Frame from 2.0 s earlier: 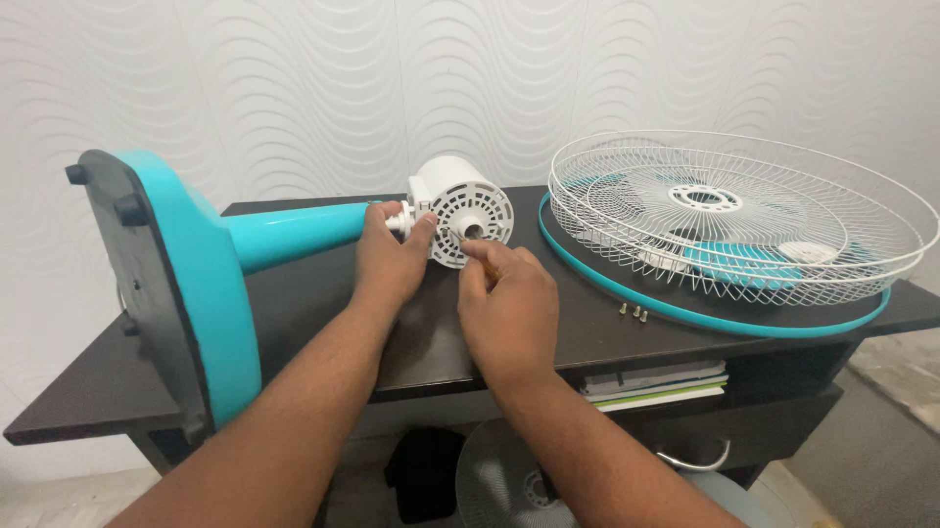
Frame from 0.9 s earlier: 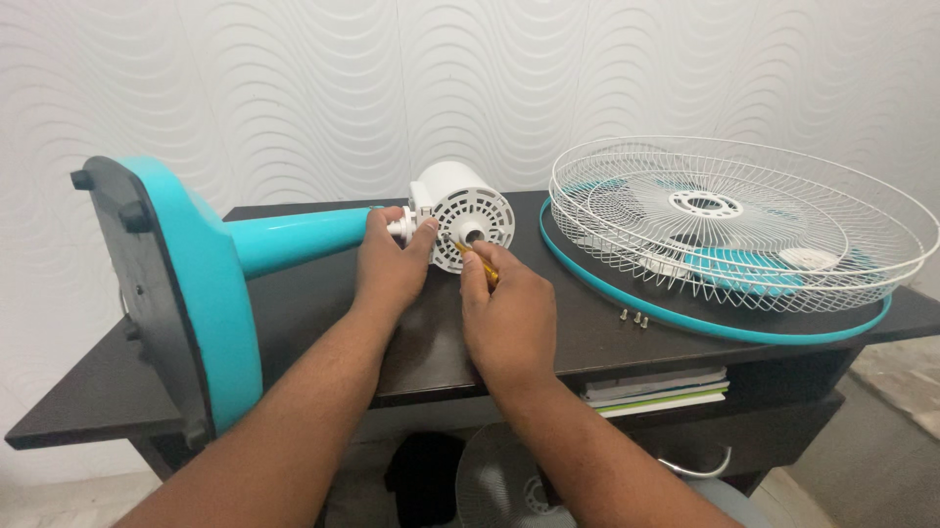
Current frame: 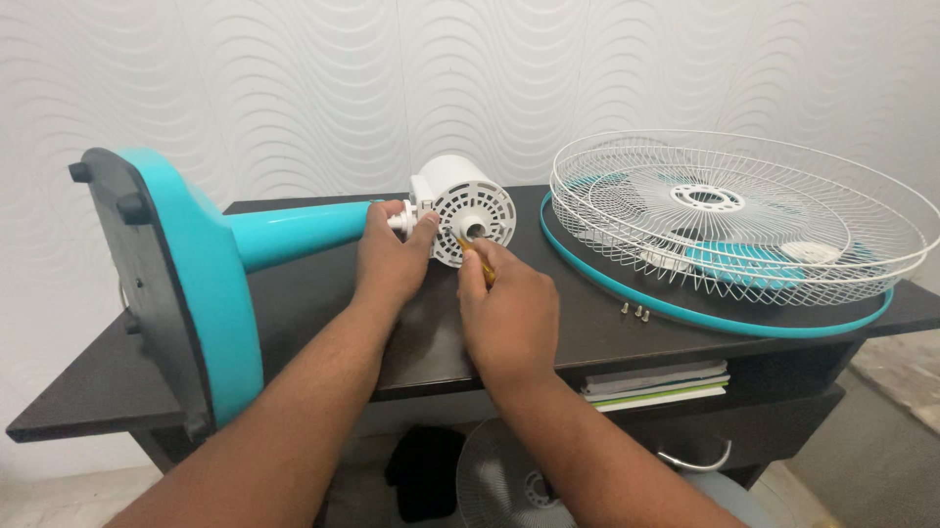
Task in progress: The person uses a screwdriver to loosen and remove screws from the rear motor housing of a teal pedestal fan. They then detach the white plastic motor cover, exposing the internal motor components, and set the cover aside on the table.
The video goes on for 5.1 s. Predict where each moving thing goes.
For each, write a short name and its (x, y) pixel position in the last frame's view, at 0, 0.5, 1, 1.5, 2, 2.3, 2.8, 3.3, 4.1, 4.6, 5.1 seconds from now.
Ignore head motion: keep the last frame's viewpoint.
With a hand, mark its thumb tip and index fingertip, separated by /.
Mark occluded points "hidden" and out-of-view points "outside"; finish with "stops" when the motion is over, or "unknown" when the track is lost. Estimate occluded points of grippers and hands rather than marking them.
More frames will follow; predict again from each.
yellow screwdriver: (474, 254) (473, 255) (472, 253) (462, 248) (463, 264) (454, 252) (464, 248) (476, 248) (510, 263) hidden hidden
left hand: (433, 218)/(399, 210) (432, 217)/(399, 209) (433, 218)/(400, 210) (433, 220)/(400, 211) (434, 218)/(400, 208) (432, 218)/(400, 209) (433, 216)/(401, 205) (433, 220)/(401, 209) (453, 244)/(447, 232) (445, 235)/(438, 227) (449, 234)/(430, 227)
right hand: (470, 253)/(475, 242) (469, 264)/(477, 245) (471, 260)/(477, 235) (465, 251)/(474, 262) (451, 261)/(453, 245) (437, 251)/(447, 226) (449, 249)/(458, 226) (459, 248)/(471, 229) (494, 245)/(497, 252) (477, 246)/(471, 277) (474, 247)/(472, 270)

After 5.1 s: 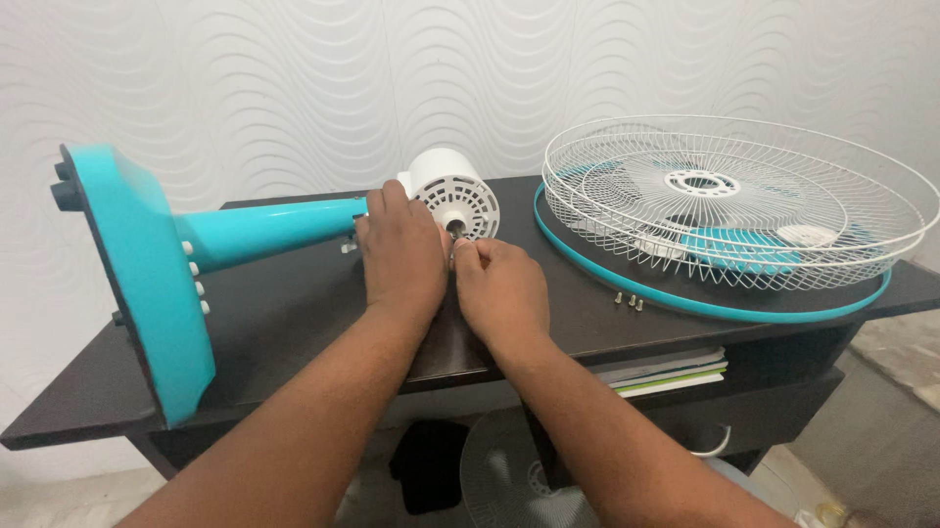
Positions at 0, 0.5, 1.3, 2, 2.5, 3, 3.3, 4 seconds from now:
yellow screwdriver: hidden hidden (505, 214) (506, 221) (547, 228) (668, 253) (691, 259) (677, 268)
left hand: (439, 230)/(420, 223) (444, 221)/(428, 219) (464, 230)/(458, 237) (461, 227)/(461, 238) (459, 216)/(453, 235) (449, 211)/(445, 235) stops
right hand: (463, 241)/(462, 265) (465, 243)/(468, 269) (477, 237)/(471, 225) (475, 234)/(472, 236) (519, 258)/(524, 252) (640, 289)/(646, 285) (660, 298)/(667, 291) (658, 314)/(660, 303)

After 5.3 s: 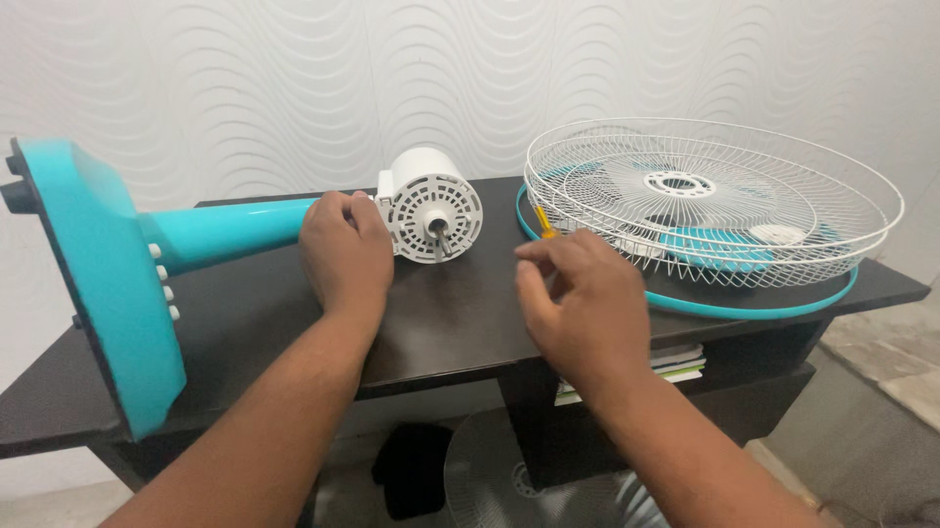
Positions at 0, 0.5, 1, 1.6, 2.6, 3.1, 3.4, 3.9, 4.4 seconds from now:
teal fan body with white motor: (209, 236) (220, 225) (202, 227) (208, 215) (205, 221) stops
yellow screwdriver: (542, 219) (515, 189) (503, 203) (493, 189) (521, 186) (519, 176) (532, 204) (521, 221) (523, 215)
white perforated motor cover: (436, 219) (443, 211) (429, 222) (432, 231) (445, 232) stops
left hand: (359, 194)/(360, 215) (365, 209)/(365, 222) (372, 194)/(397, 195) (433, 212)/(385, 185) (382, 200)/(388, 188) (391, 206)/(385, 192) (390, 203)/(385, 189) (393, 226)/(378, 186) (397, 235)/(361, 181)
right hand: (524, 269)/(526, 253) (468, 224)/(483, 196) (457, 224)/(475, 209) (448, 224)/(473, 207) (475, 211)/(492, 207) (468, 224)/(490, 201) (485, 226)/(505, 222) (480, 224)/(501, 224) (483, 231)/(492, 217)

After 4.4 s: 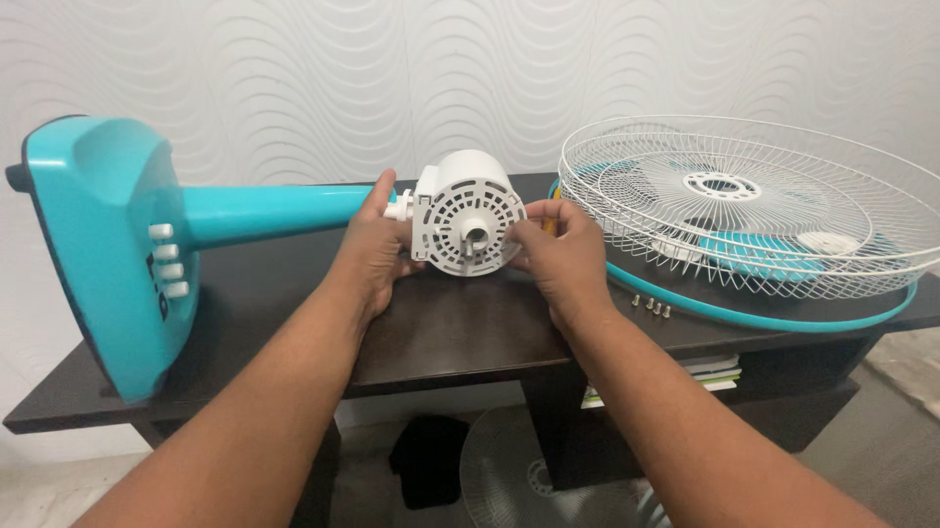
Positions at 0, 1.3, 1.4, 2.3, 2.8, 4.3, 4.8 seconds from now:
teal fan body with white motor: (241, 214) (241, 219) (243, 219) (238, 219) (238, 216) (252, 201) (261, 200)
yellow screwdriver: (552, 214) (556, 198) (558, 197) (555, 184) (551, 179) (546, 227) (546, 232)
left hand: (424, 231)/(390, 175) (432, 215)/(400, 182) (432, 217)/(400, 184) (440, 220)/(403, 179) (420, 211)/(400, 181) (403, 207)/(394, 185) (419, 203)/(411, 181)
right hand: (511, 230)/(521, 215) (501, 217)/(525, 210) (504, 214)/(525, 212) (509, 217)/(530, 216) (491, 226)/(525, 215) (490, 277)/(522, 246) (506, 276)/(523, 250)

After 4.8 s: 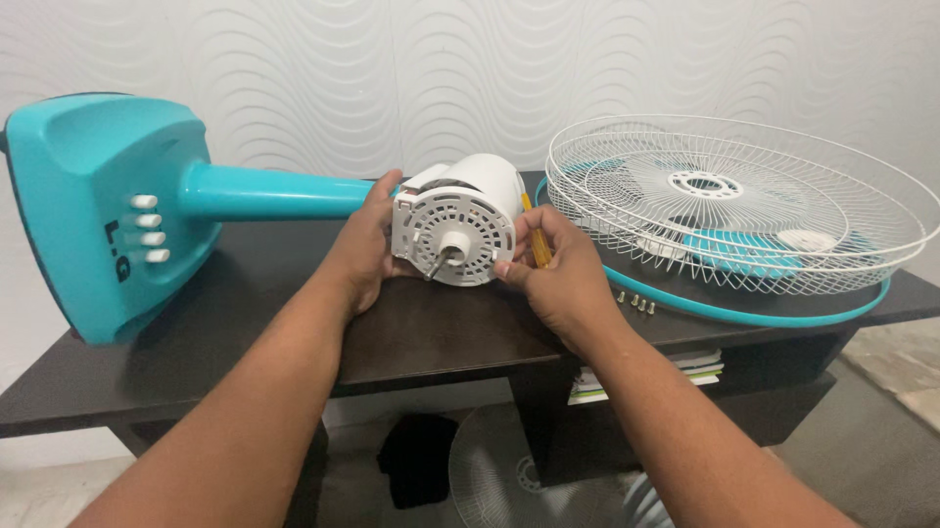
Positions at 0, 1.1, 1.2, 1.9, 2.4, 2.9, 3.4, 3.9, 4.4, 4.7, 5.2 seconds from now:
teal fan body with white motor: (244, 194) (249, 192) (251, 193) (232, 201) (231, 210) (221, 205) (238, 203) (250, 201) (254, 195) (246, 196) (239, 196)
yellow screwdriver: (533, 226) (552, 205) (549, 206) (514, 248) (545, 228) (526, 238) (540, 235) (534, 240) (532, 223) (533, 236) (527, 244)
white perforated motor cover: (455, 238) (464, 219) (462, 223) (454, 221) (478, 219) (449, 194) (459, 195) (459, 196) (450, 204) (448, 199) (448, 191)
left hand: (405, 198)/(398, 175) (409, 175)/(441, 169) (408, 178)/(438, 170) (399, 200)/(397, 171) (431, 200)/(418, 164) (386, 177)/(403, 164) (395, 175)/(424, 165) (405, 174)/(450, 173) (401, 179)/(448, 178) (396, 177)/(442, 176) (384, 159)/(417, 163)
right hand: (494, 270)/(510, 244) (477, 244)/(527, 235) (476, 247)/(524, 240) (479, 251)/(506, 230) (424, 225)/(512, 211) (476, 253)/(501, 213) (468, 224)/(508, 217) (462, 222)/(504, 228) (456, 231)/(502, 245) (463, 244)/(505, 226) (473, 248)/(504, 220)

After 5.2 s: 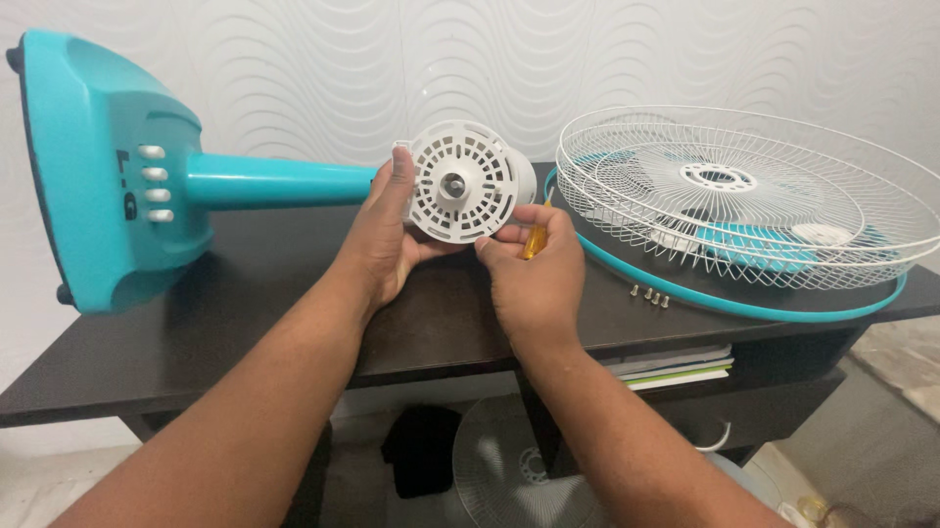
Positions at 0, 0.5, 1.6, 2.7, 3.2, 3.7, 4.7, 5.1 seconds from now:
yellow screwdriver: (536, 238) (530, 235) (528, 231) hidden (530, 240) (529, 240) (533, 254) (535, 260)
white perforated motor cover: (457, 182) (444, 188) (441, 185) (465, 187) (470, 186) (473, 181) (468, 200) (465, 200)
left hand: (393, 148)/(425, 154) (361, 159)/(402, 161) (382, 177)/(436, 178) (387, 159)/(441, 173) (391, 167)/(434, 161) (437, 199)/(413, 163) (411, 210)/(397, 170) (398, 217)/(392, 175)
right hand: (482, 241)/(513, 212) (493, 231)/(504, 213) (488, 228)/(491, 225) (482, 230)/(494, 221) (481, 230)/(498, 222) (483, 230)/(504, 225) (513, 221)/(507, 216) (528, 216)/(515, 210)

